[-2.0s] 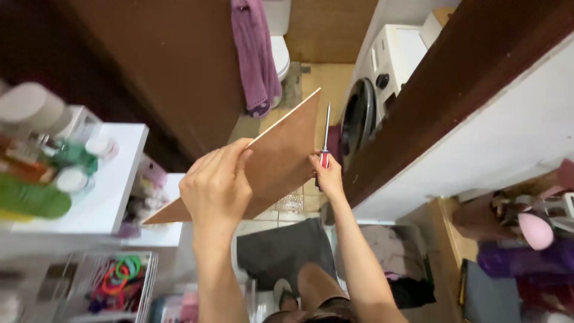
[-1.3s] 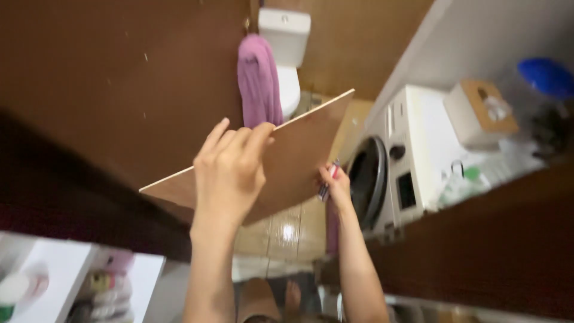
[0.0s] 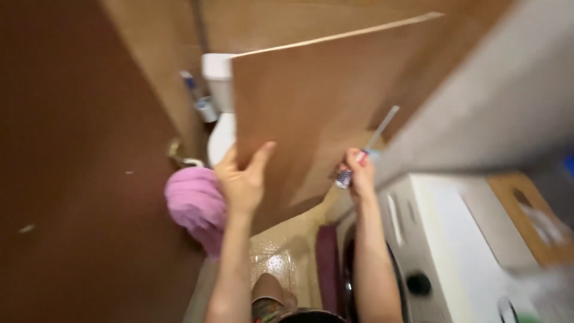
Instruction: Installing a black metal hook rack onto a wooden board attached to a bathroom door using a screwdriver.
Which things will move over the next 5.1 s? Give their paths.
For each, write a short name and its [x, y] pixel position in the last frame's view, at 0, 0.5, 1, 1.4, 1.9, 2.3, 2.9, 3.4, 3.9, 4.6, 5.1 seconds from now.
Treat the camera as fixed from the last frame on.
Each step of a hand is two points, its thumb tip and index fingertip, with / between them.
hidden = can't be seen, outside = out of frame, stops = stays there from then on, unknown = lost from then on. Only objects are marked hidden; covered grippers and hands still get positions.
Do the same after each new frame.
plywood board: [309, 121] [342, 118] [380, 135] [263, 104] [78, 283] outside outside outside hidden hidden hidden
red-handled screwdriver: [363, 154] [395, 151] [437, 179] [327, 106] [70, 163] [88, 276] outside hidden hidden hidden hidden
brown bathroom door: [81, 179] [81, 179] [89, 68] outside outside outside stops
left hand: [268, 145]/[261, 134] [248, 151]/[236, 139] [262, 169]/[247, 161] [221, 195]/[198, 197] [223, 298]/outside [278, 288]/[274, 306] outside outside outside unknown
right hand: [349, 151]/[348, 155] [379, 147]/[379, 149] [418, 171]/[421, 174] [310, 107]/[315, 107] [76, 185]/[72, 178] [108, 292]/[98, 292] outside unknown

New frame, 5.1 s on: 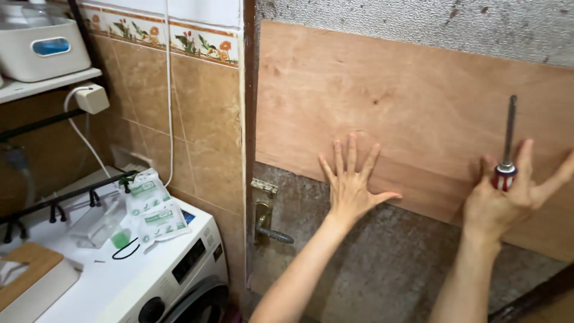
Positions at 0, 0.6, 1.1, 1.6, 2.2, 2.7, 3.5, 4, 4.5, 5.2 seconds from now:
plywood board: [417, 130] [432, 132] [431, 136] [352, 132] [359, 125] [355, 126] [182, 249] [110, 260] [83, 270] [111, 273]
red-handled screwdriver: [506, 169] [514, 181] [395, 152] [387, 152] [344, 154] [274, 169] [130, 199] outside outside [50, 178]
black metal hook rack: [63, 203] [63, 203] [63, 203] [63, 203] [63, 203] [63, 203] [63, 203] [63, 203] [63, 203] [30, 185]
left hand: [398, 198]/[376, 144] [400, 202]/[380, 144] [388, 196]/[369, 143] [341, 192]/[330, 151] [306, 189]/[281, 154] [305, 187]/[278, 152] outside outside outside outside
right hand: [496, 167]/[523, 145] [499, 164]/[531, 155] [379, 147]/[394, 162] [375, 153]/[385, 163] [340, 144]/[354, 142] unknown

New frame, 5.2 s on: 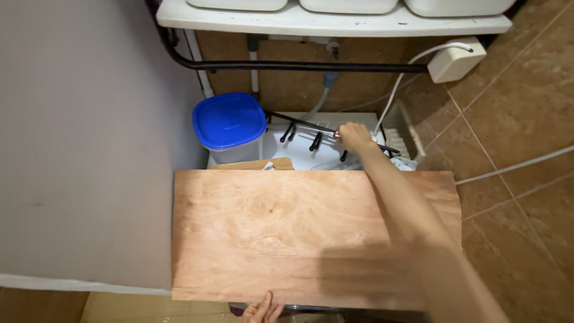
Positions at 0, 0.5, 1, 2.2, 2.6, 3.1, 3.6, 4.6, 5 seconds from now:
red-handled screwdriver: [334, 134] [342, 107] [317, 105] [343, 100] [333, 102] [342, 96] [325, 101] [332, 115] [360, 135]
black metal hook rack: [321, 132] [323, 96] [302, 105] [319, 100] [309, 96] [325, 93] [306, 90] [315, 98] [308, 110]
white dehumidifier bag with green hanger: [402, 163] [376, 158] [384, 143] [381, 153] [371, 155] [366, 153] [358, 155] [354, 165] [355, 165]
left hand: [268, 295]/[272, 292] [267, 290]/[272, 290] [273, 290]/[280, 289] [277, 296]/[280, 312] [279, 297]/[286, 307] [282, 297]/[281, 316] [335, 193]/[332, 189] [352, 170]/[348, 163] [350, 166]/[348, 162]
right hand: [341, 141]/[342, 138] [351, 119]/[352, 112] [325, 115]/[327, 109] [339, 118]/[352, 109] [338, 111]/[342, 106] [339, 107]/[351, 105] [331, 110]/[333, 107] [330, 123]/[337, 113] [347, 146]/[360, 136]

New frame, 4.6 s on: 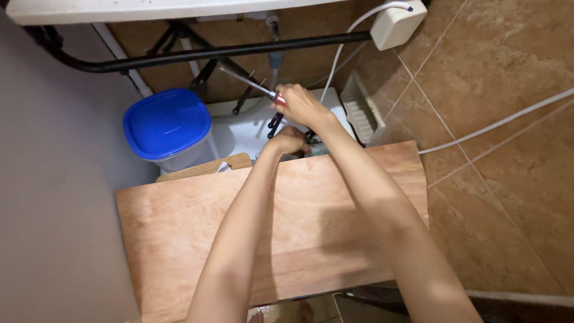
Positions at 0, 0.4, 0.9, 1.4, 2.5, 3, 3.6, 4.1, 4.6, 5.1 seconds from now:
red-handled screwdriver: [275, 97] [308, 115] [310, 121] [313, 124] [309, 129] [309, 127] [305, 128] [305, 127] [302, 125] [295, 116]
black metal hook rack: [247, 81] [241, 95] [233, 99] [259, 107] [263, 105] [258, 101] [255, 98] [250, 99] stops
white dehumidifier bag with green hanger: [314, 145] [314, 146] [308, 150] [309, 156] [300, 164] [300, 160] [296, 159] [294, 164] [298, 156] [298, 147]
left hand: [310, 151]/[305, 145] [306, 148]/[304, 144] [302, 154]/[299, 146] [304, 155]/[295, 148] [292, 150]/[289, 149] [286, 170]/[284, 156] [282, 164]/[277, 158] [281, 171]/[274, 162] [278, 161]/[277, 159] [279, 157]/[280, 148]
right hand: [274, 106]/[281, 94] [297, 128]/[309, 116] [301, 140]/[308, 125] [301, 141]/[308, 128] [299, 142]/[309, 129] [298, 142]/[314, 127] [295, 142]/[311, 120] [296, 141]/[308, 126] [290, 138]/[303, 124] [286, 128]/[292, 115]

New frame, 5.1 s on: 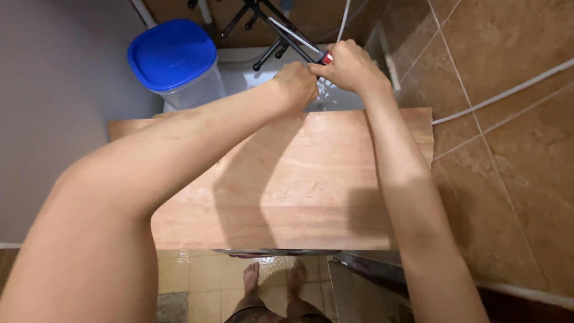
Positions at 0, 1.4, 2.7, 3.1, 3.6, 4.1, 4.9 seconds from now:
red-handled screwdriver: [324, 57] [312, 52] [315, 53] [308, 50] [300, 55] [328, 66] [321, 93]
black metal hook rack: [274, 25] [252, 0] outside outside [247, 9] outside [291, 10]
white dehumidifier bag with green hanger: [321, 97] [278, 89] [290, 90] [284, 86] [272, 100] [280, 104] [283, 109]
left hand: [298, 104]/[301, 95] [273, 104]/[274, 80] [282, 103]/[280, 92] [275, 96]/[275, 92] [274, 106]/[267, 92] [284, 115]/[275, 97] [270, 112]/[266, 104]
right hand: [310, 70]/[321, 57] [293, 60]/[314, 79] [298, 60]/[319, 75] [292, 58]/[313, 66] [287, 70]/[314, 64] [305, 79]/[333, 78] [300, 95]/[328, 98]

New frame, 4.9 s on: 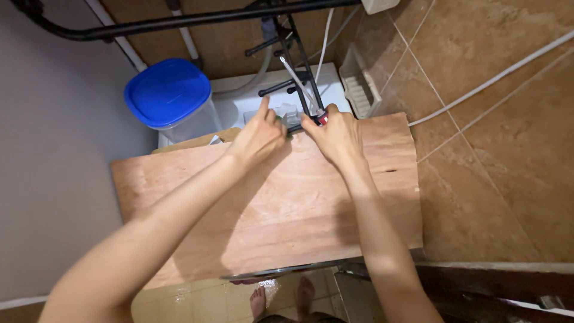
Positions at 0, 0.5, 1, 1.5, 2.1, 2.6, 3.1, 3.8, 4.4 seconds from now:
red-handled screwdriver: [320, 114] [316, 117] [313, 118] [310, 120] [310, 109] [337, 106] [365, 149] [363, 118] [393, 155]
black metal hook rack: [291, 49] [289, 48] [289, 47] [287, 49] [290, 47] [289, 40] [287, 73] [277, 56] [272, 144]
white dehumidifier bag with green hanger: [287, 130] [281, 132] [273, 130] [272, 132] [269, 108] [269, 108] [252, 118] [244, 123] [244, 123]
left hand: [276, 134]/[271, 127] [271, 138]/[264, 134] [275, 149]/[269, 146] [278, 154]/[270, 151] [277, 154]/[266, 157] [251, 119]/[252, 111] [241, 115]/[238, 95] [255, 152]/[250, 133] [242, 170]/[213, 147]
right hand: [303, 117]/[326, 118] [299, 119]/[324, 119] [297, 119]/[322, 123] [296, 120]/[320, 125] [293, 107]/[306, 120] [316, 110]/[327, 114] [343, 159]/[346, 157] [337, 132]/[339, 115] [391, 171]/[378, 170]

